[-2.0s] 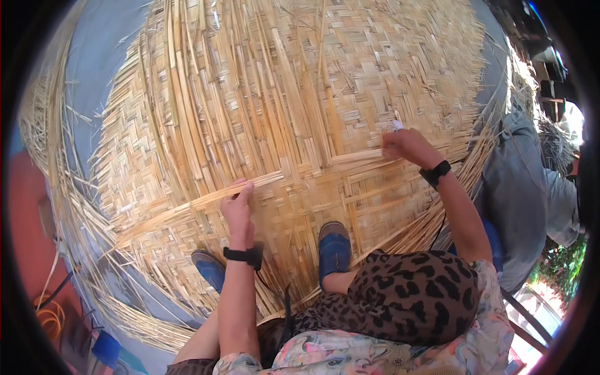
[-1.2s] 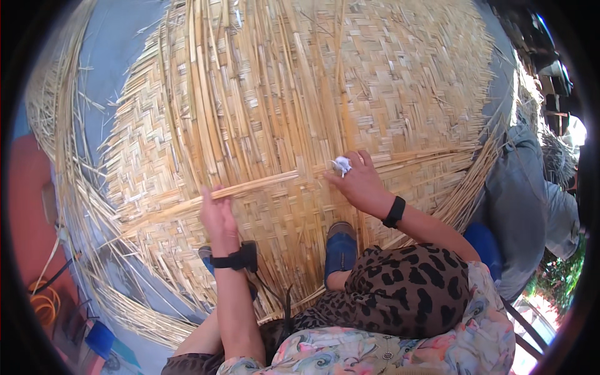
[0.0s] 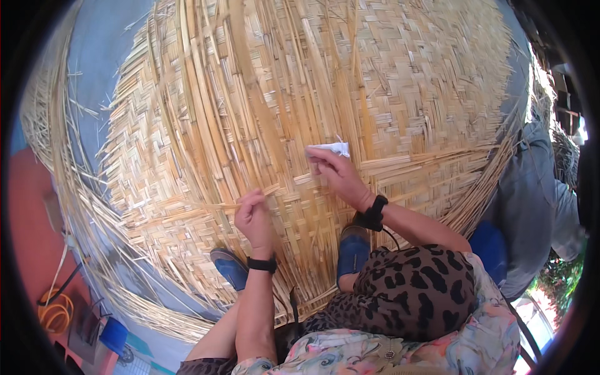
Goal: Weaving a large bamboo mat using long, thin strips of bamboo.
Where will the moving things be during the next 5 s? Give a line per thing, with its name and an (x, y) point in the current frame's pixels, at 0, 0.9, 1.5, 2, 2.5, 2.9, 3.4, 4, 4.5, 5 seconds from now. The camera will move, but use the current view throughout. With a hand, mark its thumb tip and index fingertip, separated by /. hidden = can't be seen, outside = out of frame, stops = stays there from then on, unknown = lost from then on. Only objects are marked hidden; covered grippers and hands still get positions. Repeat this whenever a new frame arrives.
long flat bamboo strip: (269, 191) (242, 203) (235, 233) (296, 184) (235, 180) (194, 213) (226, 195) (223, 221) (238, 171) (197, 210)
left hand: (260, 198)/(257, 191) (109, 272)/(104, 255) (222, 229)/(221, 226) (245, 162)/(248, 152) (232, 194)/(228, 180) (170, 228)/(164, 231) (222, 198)/(227, 192) (206, 164)/(212, 157) (219, 179)/(220, 171) (187, 226)/(185, 226)
right hand: (314, 166)/(303, 154) (418, 219)/(411, 203) (281, 227)/(250, 201) (285, 180)/(286, 178) (259, 179)/(253, 172) (280, 197)/(267, 187) (277, 204)/(276, 180) (239, 212)/(232, 207) (241, 181)/(243, 174) (236, 182)/(239, 173)

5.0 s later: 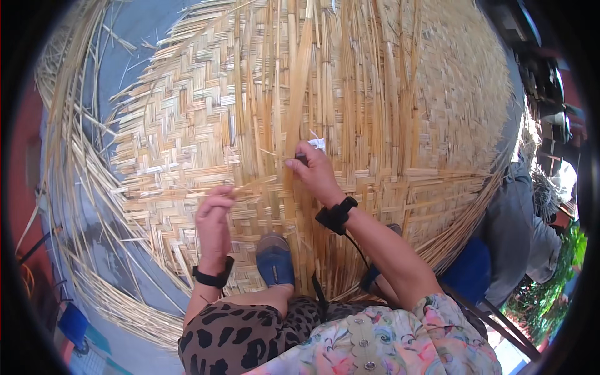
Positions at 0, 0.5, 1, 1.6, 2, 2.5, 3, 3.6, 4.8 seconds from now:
long flat bamboo strip: (251, 186) (248, 198) (275, 157) (228, 190) (230, 194) (272, 180) (277, 175) hidden hidden
long thin bamboo strip: hidden hidden hidden hidden hidden hidden (434, 258) (442, 259) (475, 100)
left hand: (225, 204)/(226, 204) (235, 146)/(235, 147) (255, 178)/(255, 159) (208, 206)/(204, 196) (243, 213)/(200, 185) (288, 203)/(290, 174) (271, 207)/(282, 168) (308, 197)/(320, 178) (504, 117)/(501, 104)
right hand: (290, 166)/(292, 158) (258, 194)/(255, 189) (270, 166)/(273, 160) (284, 167)/(278, 148) (468, 338)/(460, 310) (509, 279)/(508, 266) (435, 260)/(431, 260) (434, 253)/(436, 249) (567, 211)/(579, 205)

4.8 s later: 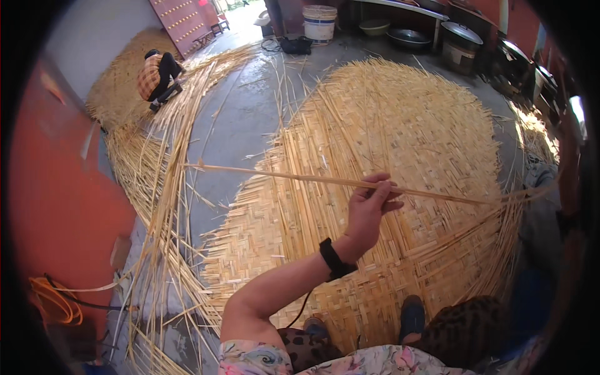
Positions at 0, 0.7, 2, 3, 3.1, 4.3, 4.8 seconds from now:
long thin bamboo strip: (377, 187) (342, 262) (367, 131) (323, 284) (323, 284) (324, 258) (320, 270)
left hand: (384, 185)/(386, 177) (296, 256)/(292, 253) (283, 253)/(288, 259) (302, 264)/(304, 258) (302, 263)/(305, 258) (290, 232)/(286, 223) (270, 282)/(267, 280)
right hand: (547, 157)/(550, 133) (361, 262)/(363, 265) (443, 99)/(441, 90) (335, 259)/(333, 253) (335, 259)/(334, 253) (329, 260)/(327, 260) (339, 267)/(337, 266)

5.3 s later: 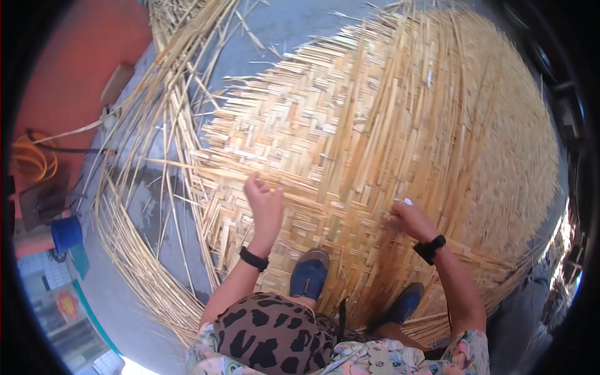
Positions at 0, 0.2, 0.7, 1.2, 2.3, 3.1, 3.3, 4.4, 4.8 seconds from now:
long thin bamboo strip: (361, 208) (362, 205) (376, 214) (479, 150) (384, 179) (382, 201) (384, 188) (375, 184) (407, 180)
left hand: (278, 185)/(262, 176) (312, 183)/(313, 178) (307, 189)/(308, 185) (394, 198)/(395, 187) (389, 182)/(389, 194) (385, 220)/(379, 200) (340, 257)/(356, 225) (380, 200)/(378, 202) (381, 189)/(374, 193)
right hand: (392, 220)/(396, 218) (400, 222)/(405, 222) (397, 223)/(402, 224) (445, 207)/(452, 192) (553, 282)/(557, 270) (394, 213)/(396, 201) (396, 210)/(400, 203) (388, 209)/(388, 204) (410, 218)/(414, 208)

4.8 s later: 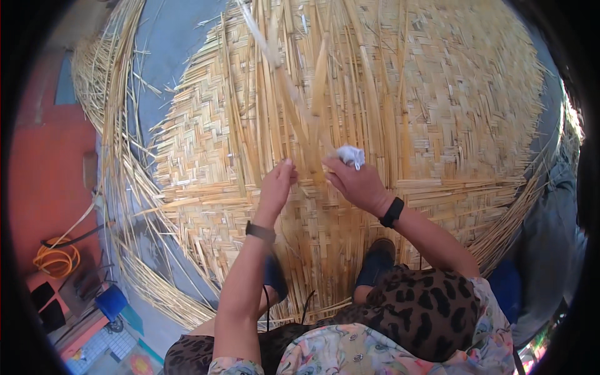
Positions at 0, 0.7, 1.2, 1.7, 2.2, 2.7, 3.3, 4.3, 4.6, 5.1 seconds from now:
long thin bamboo strip: (307, 141) (315, 190) (339, 140) (355, 134) (348, 170) (359, 147) (384, 164) (416, 191) (427, 193) (409, 181)
left hand: (288, 161)/(294, 165) (297, 176)/(315, 182) (326, 152)/(339, 162) (377, 169)/(373, 160) (346, 157)/(360, 166) (372, 156)/(370, 168) (389, 155)/(395, 164) (389, 187)/(394, 173) (399, 148)/(390, 144) (398, 153)/(392, 148)
right hand: (329, 178)/(331, 166) (345, 150)/(349, 138) (339, 162)/(337, 158) (381, 167)/(371, 165) (371, 159)/(374, 149) (429, 163)/(431, 157) (402, 166)/(403, 164) (521, 251)/(519, 247) (500, 235)/(501, 228) (445, 221)/(445, 214)

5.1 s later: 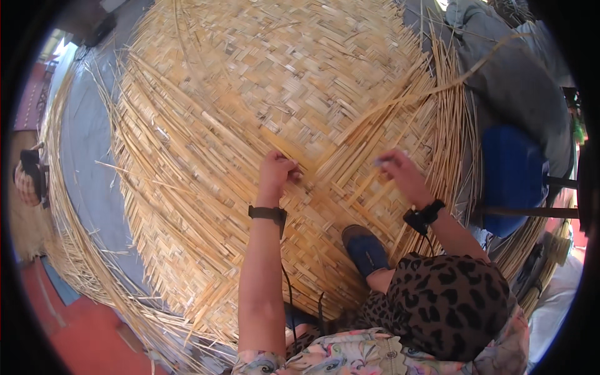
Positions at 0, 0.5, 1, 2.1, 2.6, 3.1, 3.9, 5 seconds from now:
left hand: (296, 158)/(289, 158) (291, 161)/(282, 159) (290, 161)/(287, 156) (290, 162)/(287, 160) (280, 164)/(269, 155) (270, 196)/(267, 187) (271, 200)/(269, 192) (343, 226)/(413, 163)
right hand: (385, 165)/(382, 159) (356, 206)/(349, 188) (348, 205)/(331, 188) (356, 211)/(341, 189) (354, 224)/(344, 209) (445, 196)/(448, 194) (454, 201)/(456, 195) unknown

